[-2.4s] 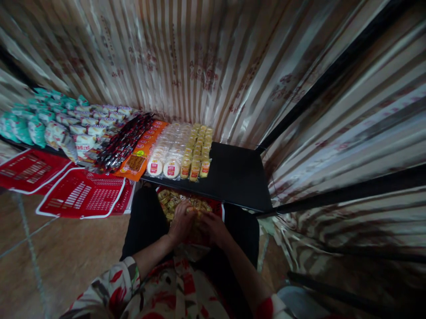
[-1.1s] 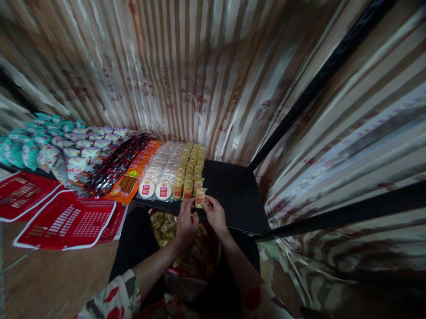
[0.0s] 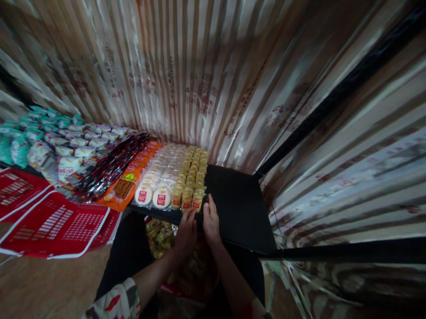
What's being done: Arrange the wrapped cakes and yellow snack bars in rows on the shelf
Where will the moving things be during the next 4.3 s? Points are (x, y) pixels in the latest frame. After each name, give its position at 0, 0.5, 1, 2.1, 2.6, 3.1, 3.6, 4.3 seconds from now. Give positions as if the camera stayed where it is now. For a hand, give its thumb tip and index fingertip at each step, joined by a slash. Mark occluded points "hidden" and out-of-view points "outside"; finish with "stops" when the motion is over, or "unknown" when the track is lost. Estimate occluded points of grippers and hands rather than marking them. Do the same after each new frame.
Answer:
left hand: (194, 220)/(198, 210) (193, 221)/(197, 210) (192, 222)/(196, 210) (194, 223)/(196, 211) (171, 249)/(177, 244) (147, 248)/(151, 249) (158, 254)/(160, 243) (191, 257)/(185, 234)

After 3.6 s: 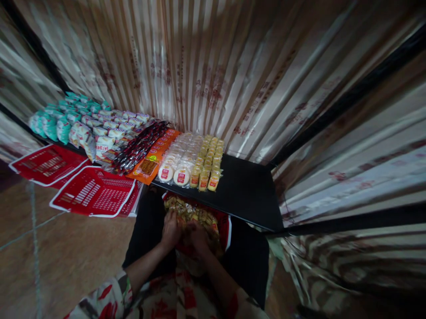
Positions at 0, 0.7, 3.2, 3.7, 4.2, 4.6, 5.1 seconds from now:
yellow wrapped snack bar: hidden (206, 215) (224, 151) stops
left hand: (178, 222)/(179, 214) (209, 222)/(203, 207) unknown
right hand: (190, 226)/(187, 227) (214, 225)/(215, 222) (228, 153)/(227, 151) unknown

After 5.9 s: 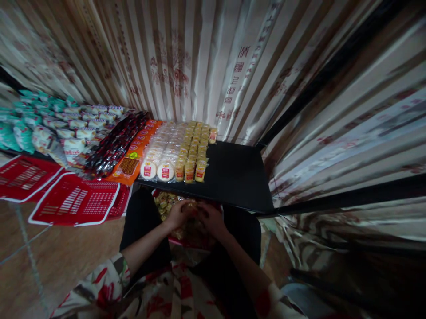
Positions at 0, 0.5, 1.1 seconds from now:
yellow wrapped snack bar: (191, 206) (210, 197) (227, 173)
left hand: (189, 209)/(193, 203) (204, 195)/(205, 192) (222, 180)/(219, 177)
right hand: (200, 212)/(195, 206) (219, 201)/(219, 194) (229, 175)/(231, 170)

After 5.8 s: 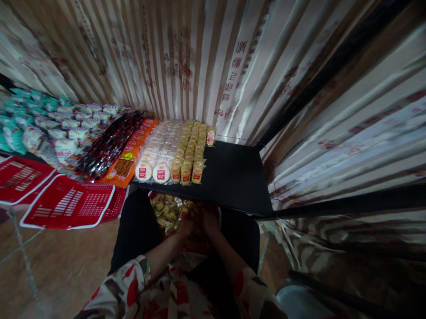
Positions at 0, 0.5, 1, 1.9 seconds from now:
yellow wrapped snack bar: hidden hidden (192, 212) (211, 216)
right hand: (204, 215)/(200, 212) (201, 215)/(197, 206) (201, 218)/(198, 211) (217, 224)/(214, 211)

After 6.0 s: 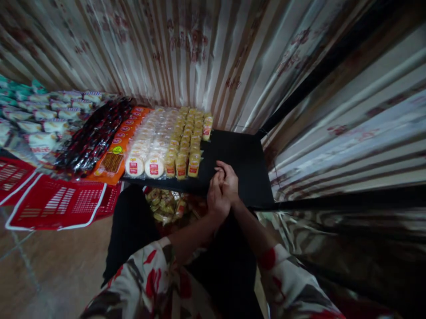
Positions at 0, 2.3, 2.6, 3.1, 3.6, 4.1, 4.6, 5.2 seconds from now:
yellow wrapped snack bar: hidden (183, 206) (186, 212) (200, 208) (220, 160) (211, 135) (208, 134) (208, 133)
right hand: (220, 172)/(217, 164) (187, 215)/(184, 207) (190, 218)/(187, 208) (202, 217)/(199, 202) (219, 169)/(221, 164) (209, 145)/(212, 142) (212, 143)/(212, 138) (212, 144)/(211, 135)

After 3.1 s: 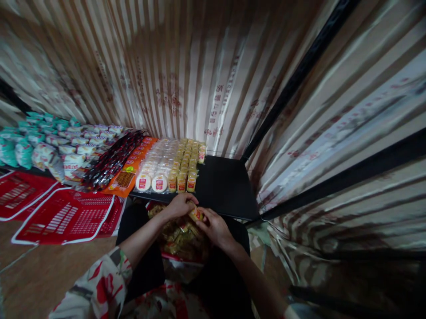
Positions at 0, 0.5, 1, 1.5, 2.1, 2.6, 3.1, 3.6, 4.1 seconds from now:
yellow wrapped snack bar: (197, 214) (211, 176) (205, 159) stops
left hand: (191, 205)/(197, 205) (213, 189)/(213, 179) (209, 171)/(203, 166) (207, 168)/(205, 163) stops
right hand: (199, 222)/(196, 210) (211, 184)/(213, 180) (203, 166)/(206, 164) (206, 165)/(206, 161) (206, 165)/(204, 159) (209, 163)/(206, 158) (208, 158)/(205, 148) (207, 160)/(205, 151) (207, 159)/(205, 151)

